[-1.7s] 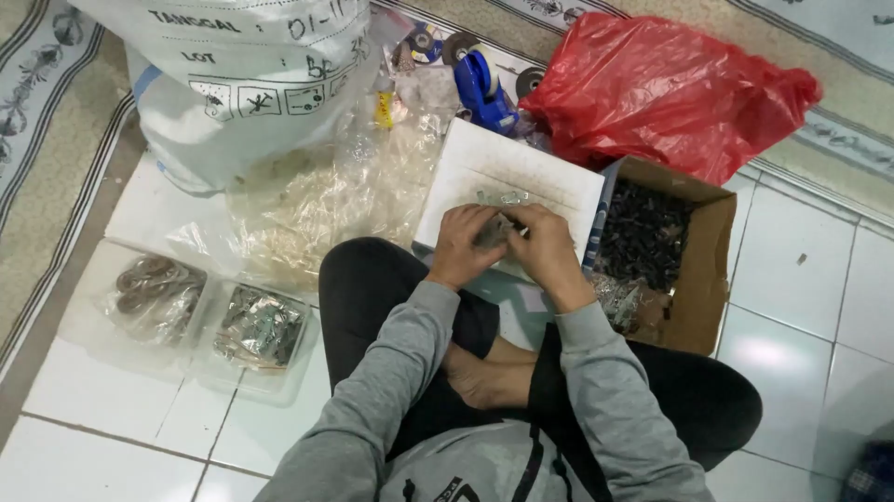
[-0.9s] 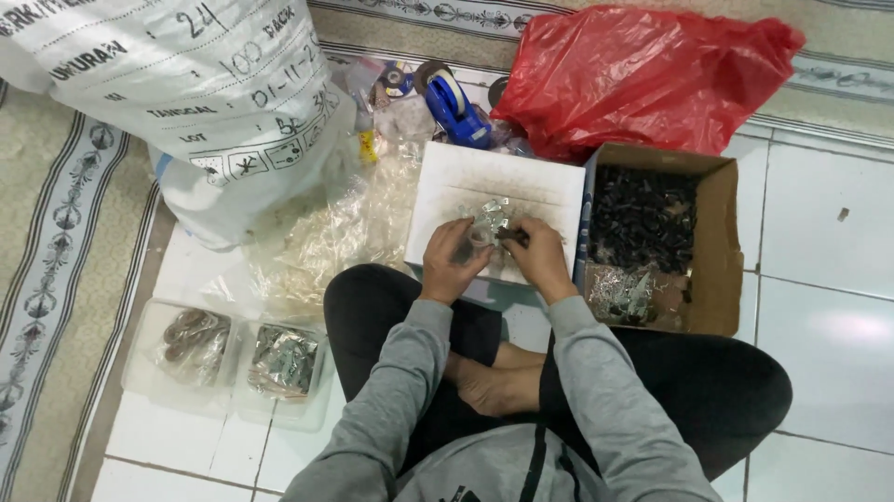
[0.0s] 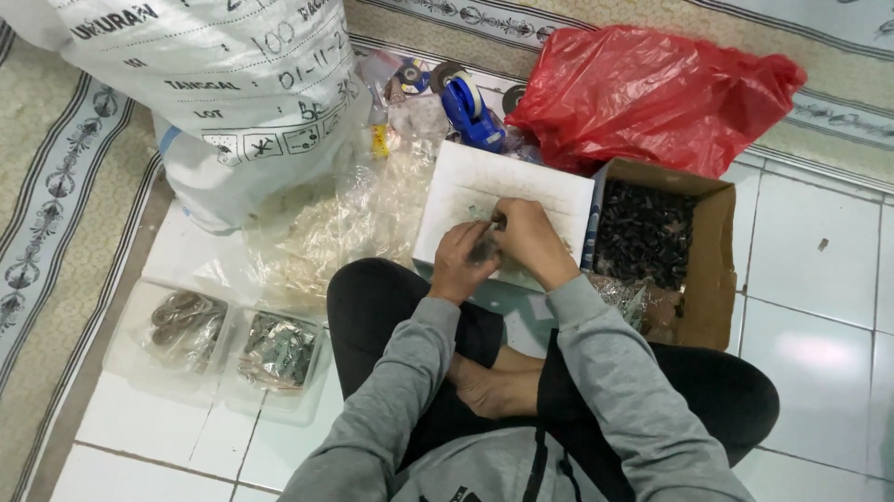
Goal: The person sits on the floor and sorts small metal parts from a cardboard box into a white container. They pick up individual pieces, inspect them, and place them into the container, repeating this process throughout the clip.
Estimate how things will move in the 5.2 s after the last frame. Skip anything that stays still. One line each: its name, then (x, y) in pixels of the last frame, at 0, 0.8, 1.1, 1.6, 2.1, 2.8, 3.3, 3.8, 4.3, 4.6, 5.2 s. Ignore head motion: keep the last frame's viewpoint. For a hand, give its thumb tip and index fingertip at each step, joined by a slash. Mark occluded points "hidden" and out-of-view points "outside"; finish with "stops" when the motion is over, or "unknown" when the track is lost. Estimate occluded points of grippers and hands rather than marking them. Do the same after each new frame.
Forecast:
small clear plastic bag of parts: (482, 248) (497, 257) (487, 255) (502, 251) (502, 249) (466, 239) (464, 232) (471, 229) (478, 233) (481, 231) (488, 231)
left hand: (501, 252)/(489, 222) (498, 230)/(500, 220) (497, 230)/(501, 220) (496, 233)/(500, 226) (498, 226)/(492, 226) (455, 216)/(460, 208) (451, 217)/(455, 210) (465, 221)/(470, 206) (479, 226)/(479, 212) (483, 229)/(478, 213) (487, 229)/(482, 215)
right hand: (496, 232)/(497, 223) (503, 271)/(503, 257) (507, 247)/(522, 226) (515, 227)/(513, 217) (510, 223)/(516, 210) (465, 262)/(466, 256) (503, 251)/(506, 223) (486, 236)/(486, 213) (502, 229)/(498, 206) (514, 224)/(512, 195) (500, 221)/(505, 198)

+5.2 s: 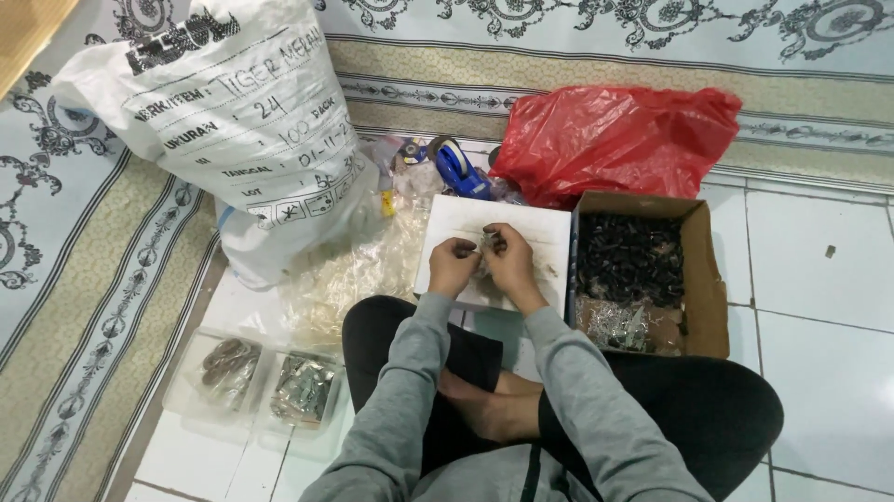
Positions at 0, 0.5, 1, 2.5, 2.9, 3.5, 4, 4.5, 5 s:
small clear plastic bag of parts: (476, 258) (478, 260) (485, 262) (482, 262) (474, 263) (473, 265) (457, 262) (448, 263) (461, 258)
small shiny metal pieces: (490, 243) (487, 251) (489, 251) (492, 251) (484, 251) (486, 252) (490, 253) (480, 253) (488, 267)
left hand: (475, 256)/(471, 246) (479, 256)/(476, 246) (478, 260)/(479, 248) (479, 263)/(478, 249) (478, 262)/(476, 251) (486, 278)/(481, 241) (473, 268)/(464, 245) (465, 264)/(453, 244) (473, 262)/(461, 243)
right hand: (484, 247)/(485, 227) (488, 255)/(484, 246) (493, 256)/(491, 244) (501, 253)/(500, 246) (485, 256)/(487, 252) (487, 259)/(491, 249) (495, 253)/(506, 238) (474, 263)/(480, 245) (492, 253)/(489, 245)

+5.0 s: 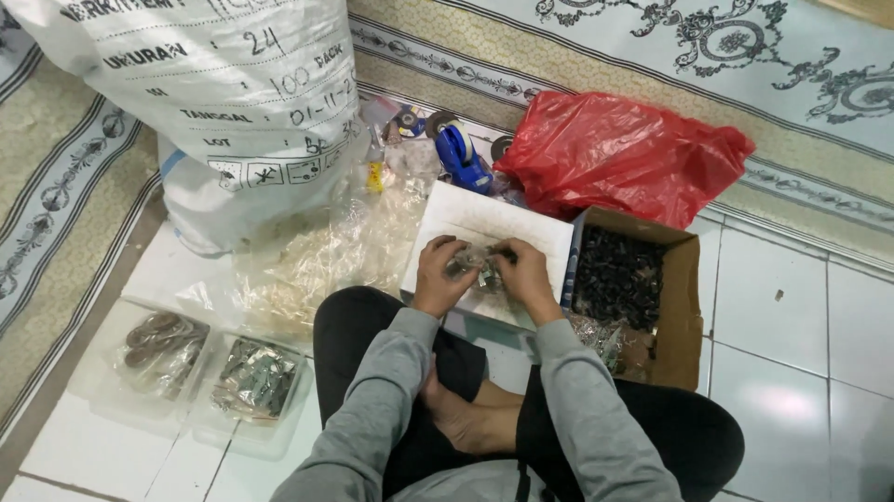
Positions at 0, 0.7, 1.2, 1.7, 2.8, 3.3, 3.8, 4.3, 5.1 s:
small shiny metal pieces: (489, 272) (480, 251) (482, 248) (492, 267) (489, 268) (492, 272) (499, 281) (499, 281) (506, 265)
left hand: (478, 267)/(468, 244) (481, 270)/(472, 245) (482, 272)/(471, 246) (464, 264)/(449, 243) (482, 271)/(469, 248) (483, 275)/(468, 250) (488, 277)/(475, 251) stops
right hand: (495, 257)/(494, 248) (487, 259)/(478, 245) (490, 251)/(484, 241) (484, 290)/(506, 256) (496, 279)/(487, 268) (499, 266)/(498, 253) (490, 261)/(492, 250) (508, 251)/(507, 239) (498, 269)/(501, 259)

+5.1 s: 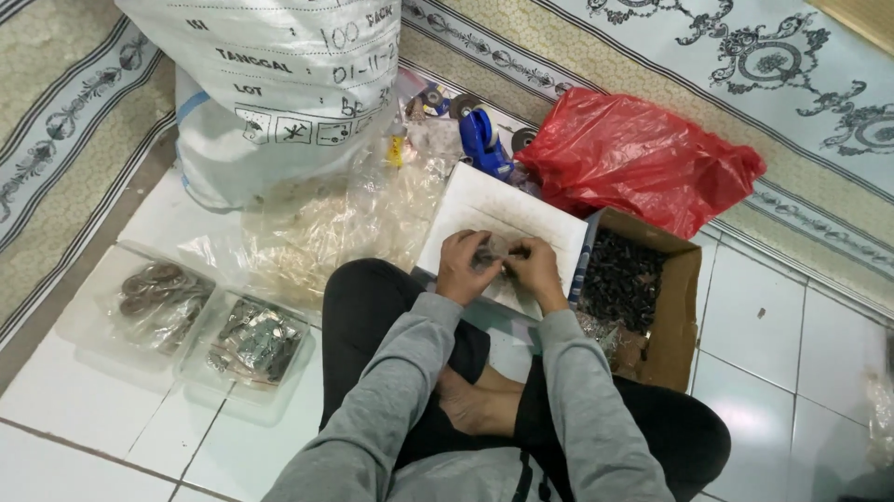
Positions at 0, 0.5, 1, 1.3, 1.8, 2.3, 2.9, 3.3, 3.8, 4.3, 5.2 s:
small clear plastic bag of parts: (486, 255) (485, 256) (485, 255) (482, 247) (484, 250) (484, 252) (479, 249) (474, 244) (477, 246) (480, 245) (470, 242)
small shiny metal pieces: (513, 252) (508, 244) (511, 258) (509, 260) (510, 253) (506, 239) (515, 266) (503, 264) (506, 252) (501, 234) (497, 254)
left hand: (502, 260)/(491, 234) (501, 260)/(490, 234) (500, 260)/(491, 232) (493, 251)/(481, 226) (497, 254)/(486, 230) (499, 257)/(489, 230) (494, 255)/(482, 226) (488, 249)/(475, 223) (491, 251)/(479, 225) (493, 254)/(484, 225) (483, 245)/(471, 220)
right hand: (504, 256)/(508, 247) (505, 238)/(513, 231) (505, 232)/(499, 223) (501, 273)/(516, 253) (505, 261)/(509, 242) (502, 246)/(510, 224) (505, 278)/(517, 262) (500, 270)/(503, 262) (510, 259)/(510, 250) (509, 242)/(510, 231) (491, 257)/(493, 248)

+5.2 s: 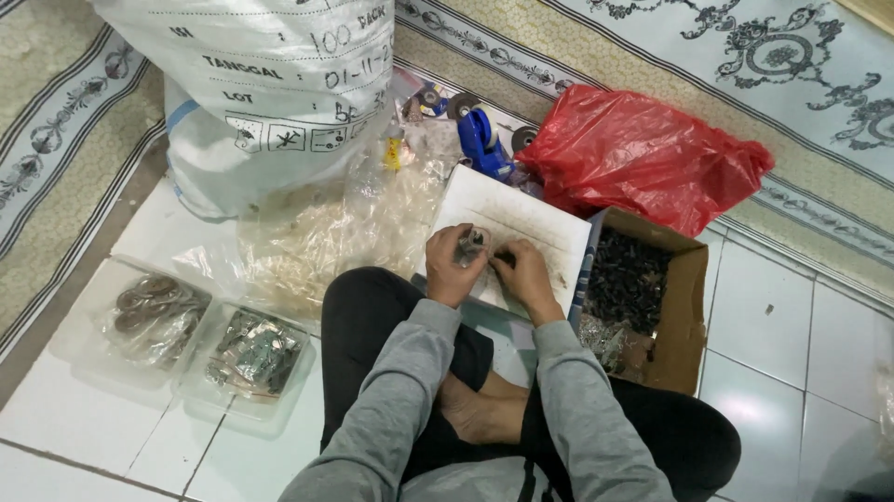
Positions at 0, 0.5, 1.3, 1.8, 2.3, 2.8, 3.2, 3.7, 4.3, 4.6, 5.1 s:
small clear plastic bag of parts: (471, 247) (476, 248) (484, 250) (485, 259) (510, 280) (522, 281) (513, 260) (503, 264) stops
small shiny metal pieces: (499, 258) (505, 261) (493, 239) hidden hidden hidden hidden hidden hidden hidden hidden
left hand: (484, 249)/(471, 225) (487, 254)/(476, 227) (492, 261)/(485, 232) (496, 273)/(491, 238) (523, 280)/(527, 271) (553, 297)/(559, 291) (527, 268)/(521, 261) (517, 298)/(523, 264) (512, 303)/(520, 267) (518, 299)/(521, 266) (499, 285)/(499, 263)
right hand: (493, 261)/(494, 252) (499, 269)/(502, 254) (494, 233)/(496, 233) (502, 263)/(503, 258) (546, 286)/(545, 280) (556, 296)/(556, 290) (549, 280)/(554, 272) (528, 311)/(535, 274) (521, 310)/(525, 271) (518, 308)/(527, 272) (527, 296)/(533, 282)

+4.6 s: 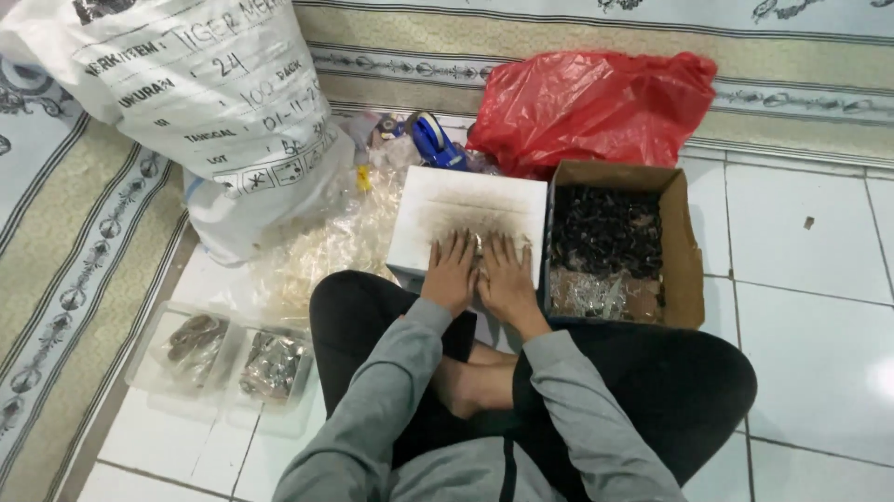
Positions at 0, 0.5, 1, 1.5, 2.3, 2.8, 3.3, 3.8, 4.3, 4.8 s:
small clear plastic bag of parts: (478, 250) (479, 253) (423, 261) (362, 336) (280, 356) (280, 356) (280, 356) (280, 356) hidden hidden
left hand: (479, 267)/(476, 237) (468, 262)/(464, 243) (412, 270)/(403, 260) (336, 351)/(331, 340) (311, 352)/(297, 335) (396, 318)/(376, 290) (404, 304)/(385, 281) (407, 303)/(390, 281) (618, 256)/(615, 253) (592, 259)/(589, 259)
right hand: (481, 274)/(483, 240) (484, 261)/(492, 249) (509, 248)/(503, 246) (335, 332)/(335, 318) (381, 350)/(378, 319) (414, 357)/(415, 342) (632, 248)/(635, 230) (610, 254)/(604, 246) (618, 256)/(622, 258) (616, 256)/(610, 256)

